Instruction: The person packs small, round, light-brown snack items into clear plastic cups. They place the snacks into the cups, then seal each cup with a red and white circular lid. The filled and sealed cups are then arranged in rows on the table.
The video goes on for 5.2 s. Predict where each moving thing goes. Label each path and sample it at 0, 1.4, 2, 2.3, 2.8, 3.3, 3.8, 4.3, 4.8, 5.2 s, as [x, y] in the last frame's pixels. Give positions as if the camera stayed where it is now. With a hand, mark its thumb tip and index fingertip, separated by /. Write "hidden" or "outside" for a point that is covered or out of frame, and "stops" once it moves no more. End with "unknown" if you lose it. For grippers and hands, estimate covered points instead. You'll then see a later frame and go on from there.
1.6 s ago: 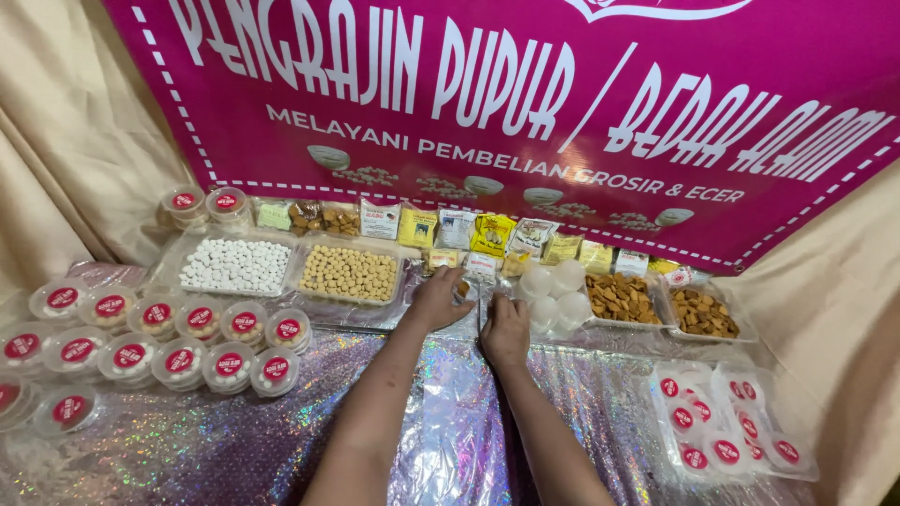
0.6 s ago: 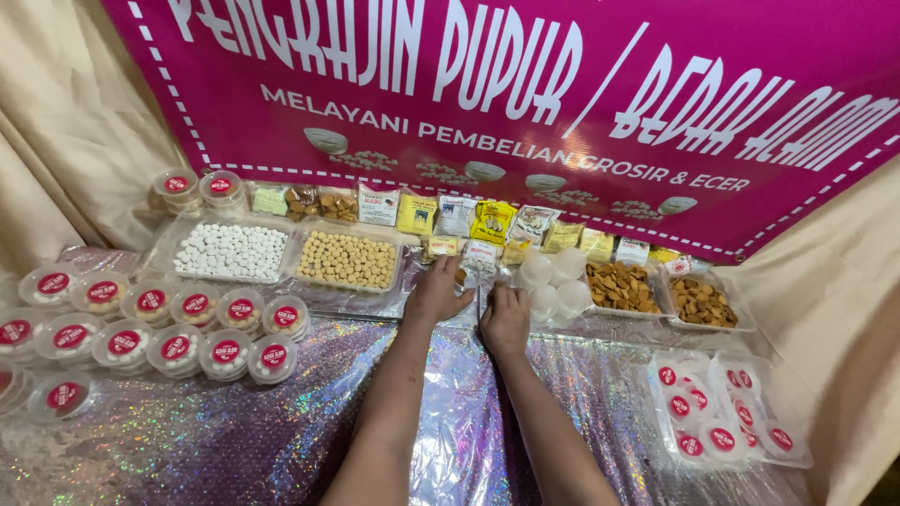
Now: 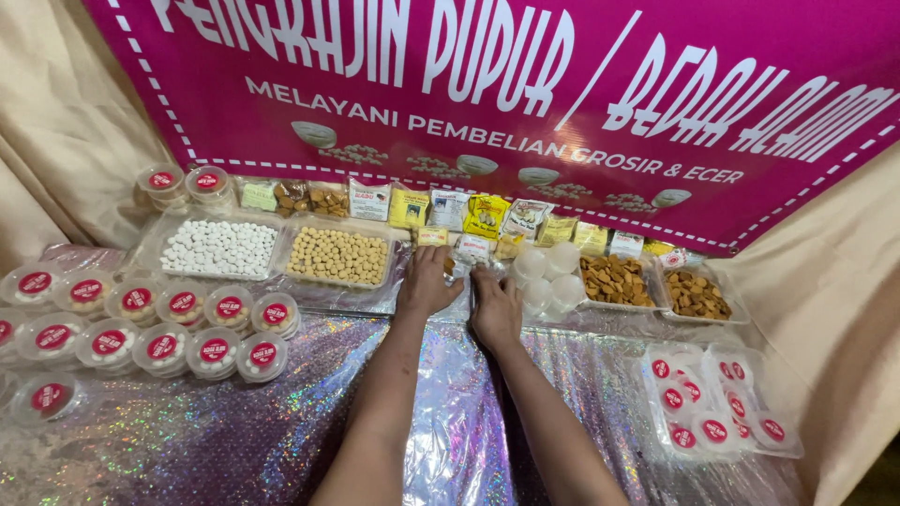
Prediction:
light-brown snack piece: hidden hidden hidden hidden hidden hidden hidden [618, 271] [604, 283] [549, 300]
right hand: [481, 293]/[473, 273] [475, 292]/[468, 271] [470, 291]/[470, 283] [534, 275]/[532, 270] [613, 277]/[619, 274] [600, 277]/[602, 272] [600, 274]/[602, 274] [607, 273]/[609, 275] [598, 282]/[602, 279] [553, 302]/[557, 298]

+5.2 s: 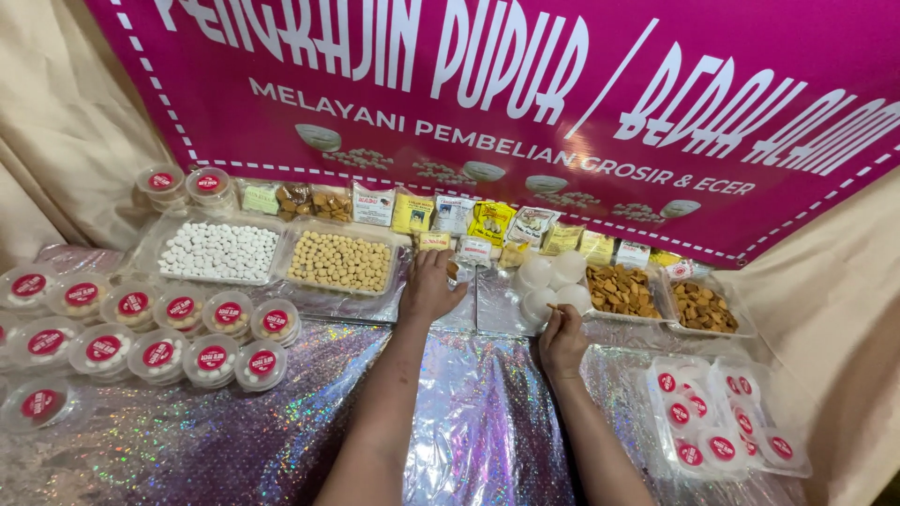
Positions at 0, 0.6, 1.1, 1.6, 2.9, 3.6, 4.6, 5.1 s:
light-brown snack piece: [553, 306] [488, 300] [476, 267] hidden hidden hidden hidden hidden
right hand: [557, 309]/[561, 305] [492, 303]/[496, 297] [479, 267]/[481, 267] [467, 269]/[471, 270] [470, 269]/[467, 262] [464, 272]/[464, 264] [467, 273]/[462, 274] [472, 270]/[466, 264]

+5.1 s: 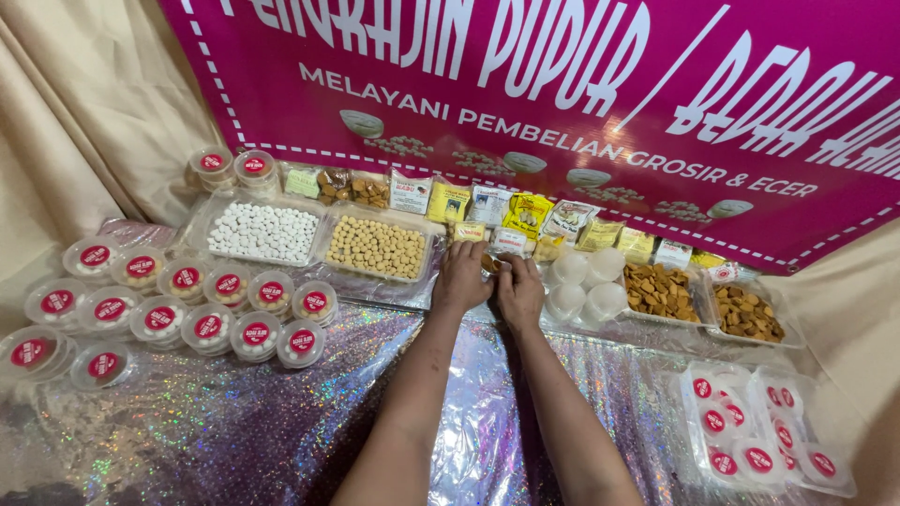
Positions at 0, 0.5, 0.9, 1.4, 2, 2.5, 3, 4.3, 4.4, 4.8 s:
clear round lid with red label: hidden hidden hidden hidden hidden hidden hidden [810, 395] [829, 385] [793, 321]
right hand: [506, 264]/[500, 258] [497, 265]/[490, 259] [499, 268]/[492, 269] [520, 265]/[512, 259] [530, 256]/[520, 250] [690, 246]/[695, 240] [809, 370]/[828, 365] [816, 388]/[819, 395] [845, 379]/[848, 387] [785, 302]/[786, 310]

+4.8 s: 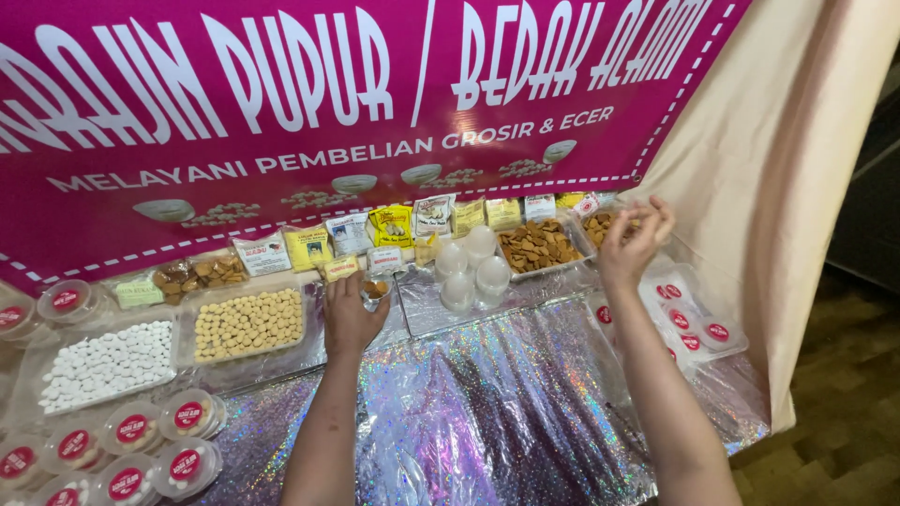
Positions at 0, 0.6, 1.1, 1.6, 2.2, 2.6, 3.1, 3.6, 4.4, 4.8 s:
clear round lid with red label: [636, 225] [454, 218] [388, 257] [377, 280] [375, 283] [373, 284] [374, 283] [372, 280] [380, 283] [379, 283]
right hand: [624, 212]/[628, 218] [444, 227]/[452, 232] [374, 268]/[397, 247] [362, 294]/[387, 267] [366, 300]/[383, 266] [370, 292]/[389, 264] [374, 292]/[386, 266] [383, 278]/[385, 268] [391, 272]/[384, 266] [382, 262]/[389, 283]

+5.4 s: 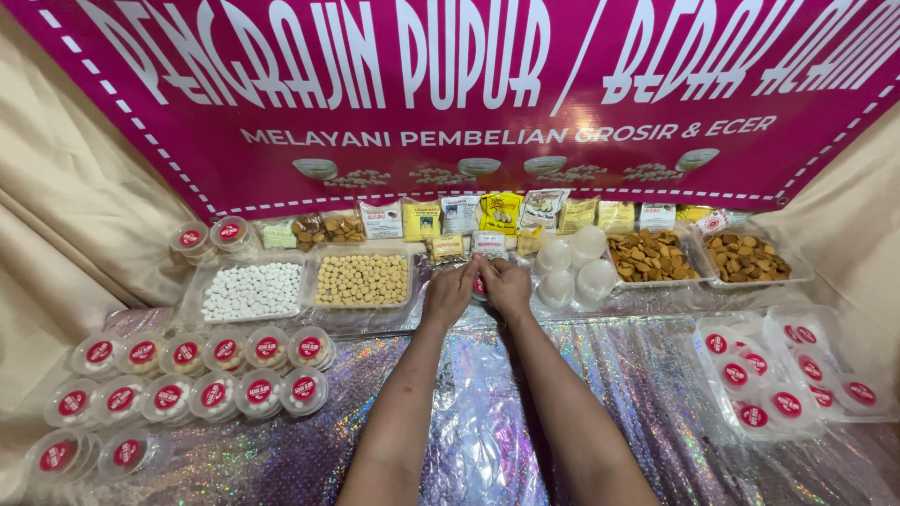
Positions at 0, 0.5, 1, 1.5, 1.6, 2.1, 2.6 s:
clear plastic cup with brown snacks: [478, 285] [466, 284] [463, 281] [460, 279] [459, 279] [465, 271] [466, 275]
clear round lid with red label: [478, 281] [466, 278] [463, 274] [460, 272] [460, 271] [463, 263] [466, 268]
left hand: [473, 262]/[475, 281] [461, 257]/[466, 279] [449, 254]/[457, 273] [443, 254]/[455, 272] [443, 253]/[455, 271] [470, 262]/[464, 278] [461, 257]/[465, 264]
right hand: [477, 257]/[483, 276] [463, 246]/[465, 269] [470, 248]/[459, 274] [463, 256]/[457, 281] [465, 254]/[458, 279] [478, 245]/[461, 284] [473, 250]/[466, 279]

